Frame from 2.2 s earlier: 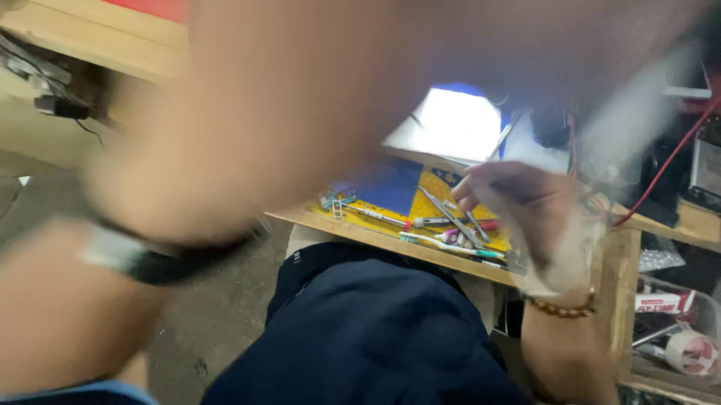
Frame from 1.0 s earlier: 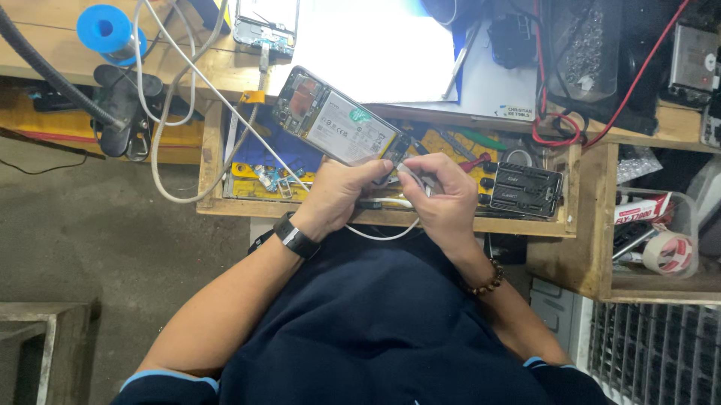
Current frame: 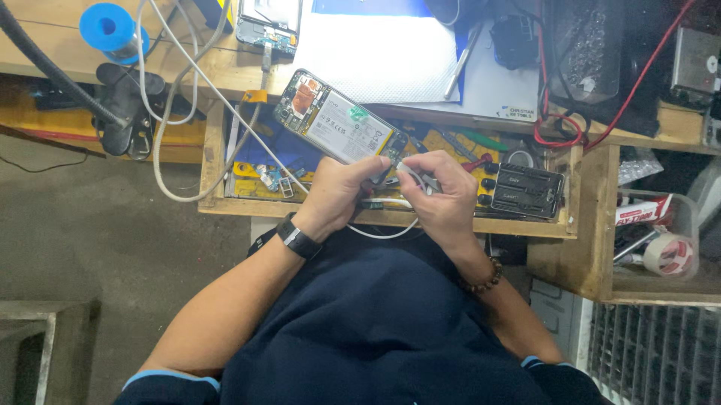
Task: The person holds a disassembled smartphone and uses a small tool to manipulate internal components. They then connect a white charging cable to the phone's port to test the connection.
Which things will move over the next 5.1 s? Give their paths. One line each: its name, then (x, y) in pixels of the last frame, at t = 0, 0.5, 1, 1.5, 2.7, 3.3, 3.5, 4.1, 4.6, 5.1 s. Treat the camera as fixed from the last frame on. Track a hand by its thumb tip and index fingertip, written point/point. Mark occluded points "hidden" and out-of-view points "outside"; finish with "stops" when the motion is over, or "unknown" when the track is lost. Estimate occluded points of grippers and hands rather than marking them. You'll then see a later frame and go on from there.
left hand: (382, 161)/(383, 152) (386, 161)/(384, 152) (385, 160)/(385, 150) (386, 162)/(388, 154) (389, 162)/(387, 149) (389, 162)/(388, 145) (388, 162)/(387, 149) (390, 164)/(391, 150) (394, 170)/(396, 154) (394, 173)/(398, 155)
right hand: (401, 171)/(407, 162) (401, 171)/(407, 162) (400, 170)/(407, 161) (400, 170)/(405, 161) (402, 172)/(407, 173) (401, 171)/(405, 172) (401, 171)/(405, 172) (414, 164)/(408, 174) (413, 167)/(410, 182) (405, 174)/(402, 165)

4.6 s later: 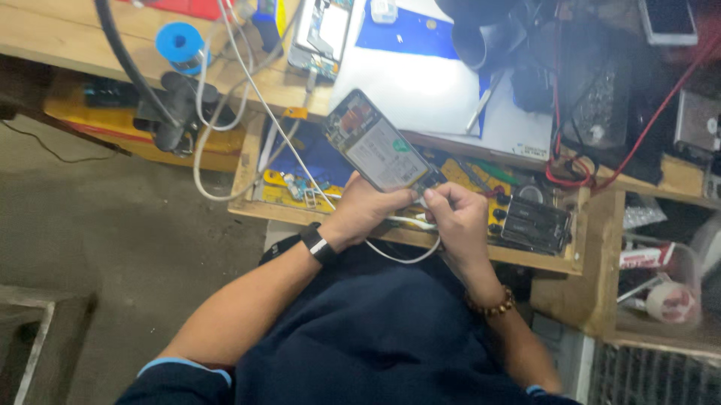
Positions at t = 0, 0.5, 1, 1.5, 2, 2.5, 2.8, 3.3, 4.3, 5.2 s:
white charging cable: (401, 261) (400, 262) (400, 261) (400, 262) (403, 264) (410, 265) (412, 266) stops
right hand: (430, 194)/(426, 207) (423, 199)/(421, 190) (425, 197)/(425, 193) (427, 198)/(426, 193) (422, 200)/(423, 194) (425, 190)/(422, 187) stops

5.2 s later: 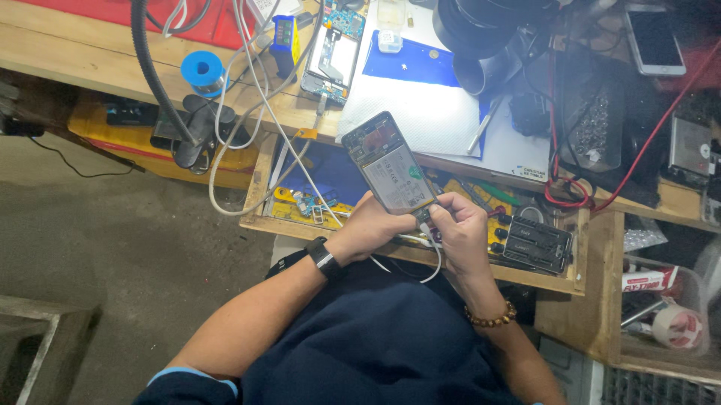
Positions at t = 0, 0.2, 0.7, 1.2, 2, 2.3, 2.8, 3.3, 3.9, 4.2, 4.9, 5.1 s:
left hand: (418, 220)/(426, 202) (415, 221)/(423, 203) (418, 219)/(425, 202) (414, 220)/(423, 205) (412, 215)/(402, 173) (413, 211)/(403, 173) (412, 209)/(401, 174) (407, 213)/(402, 174) (407, 216)/(403, 180) (410, 213)/(404, 177) (416, 212)/(417, 198) (419, 214)/(422, 210)

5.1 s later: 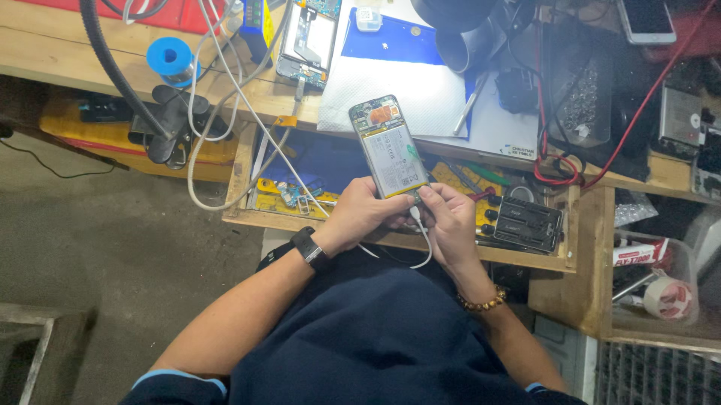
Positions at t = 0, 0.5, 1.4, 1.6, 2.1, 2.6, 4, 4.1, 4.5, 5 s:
disassembled smartphone with exposed battery: (391, 151) (391, 153) (388, 153) (389, 153) (381, 146) (381, 147) (376, 148) stops
white charging cable: (413, 267) (414, 269) (412, 268) (412, 269) (406, 267) (405, 265) (407, 267) (406, 266) (397, 265) (396, 265)
right hand: (428, 190)/(416, 190) (427, 195)/(416, 196) (424, 193)/(412, 196) (423, 192)/(413, 196) (409, 222)/(412, 224) (410, 218)/(413, 221) (406, 213)/(415, 208) stops

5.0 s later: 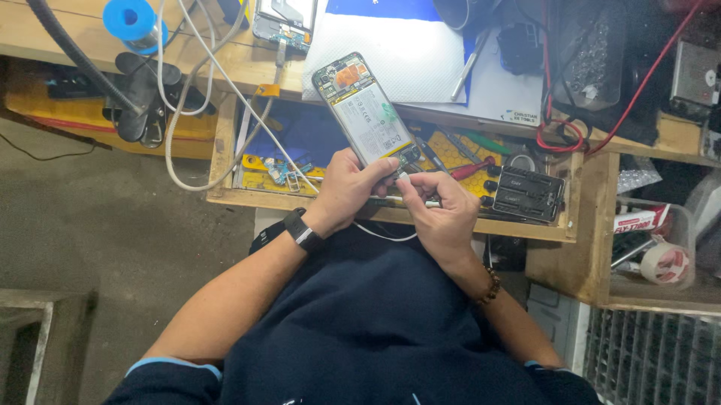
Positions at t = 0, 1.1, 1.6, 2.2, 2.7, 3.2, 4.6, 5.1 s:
white charging cable: (391, 239) (398, 239) (395, 238) (399, 238) (403, 239) stops

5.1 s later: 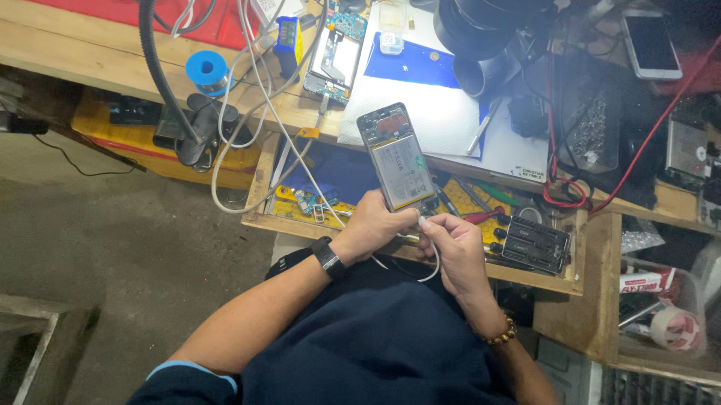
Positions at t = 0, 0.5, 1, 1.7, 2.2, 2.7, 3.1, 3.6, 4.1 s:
right hand: (427, 222)/(421, 227) (426, 223)/(420, 228) (424, 224)/(420, 229) (422, 224)/(417, 224) (424, 224)/(420, 212) (427, 225)/(425, 214) stops

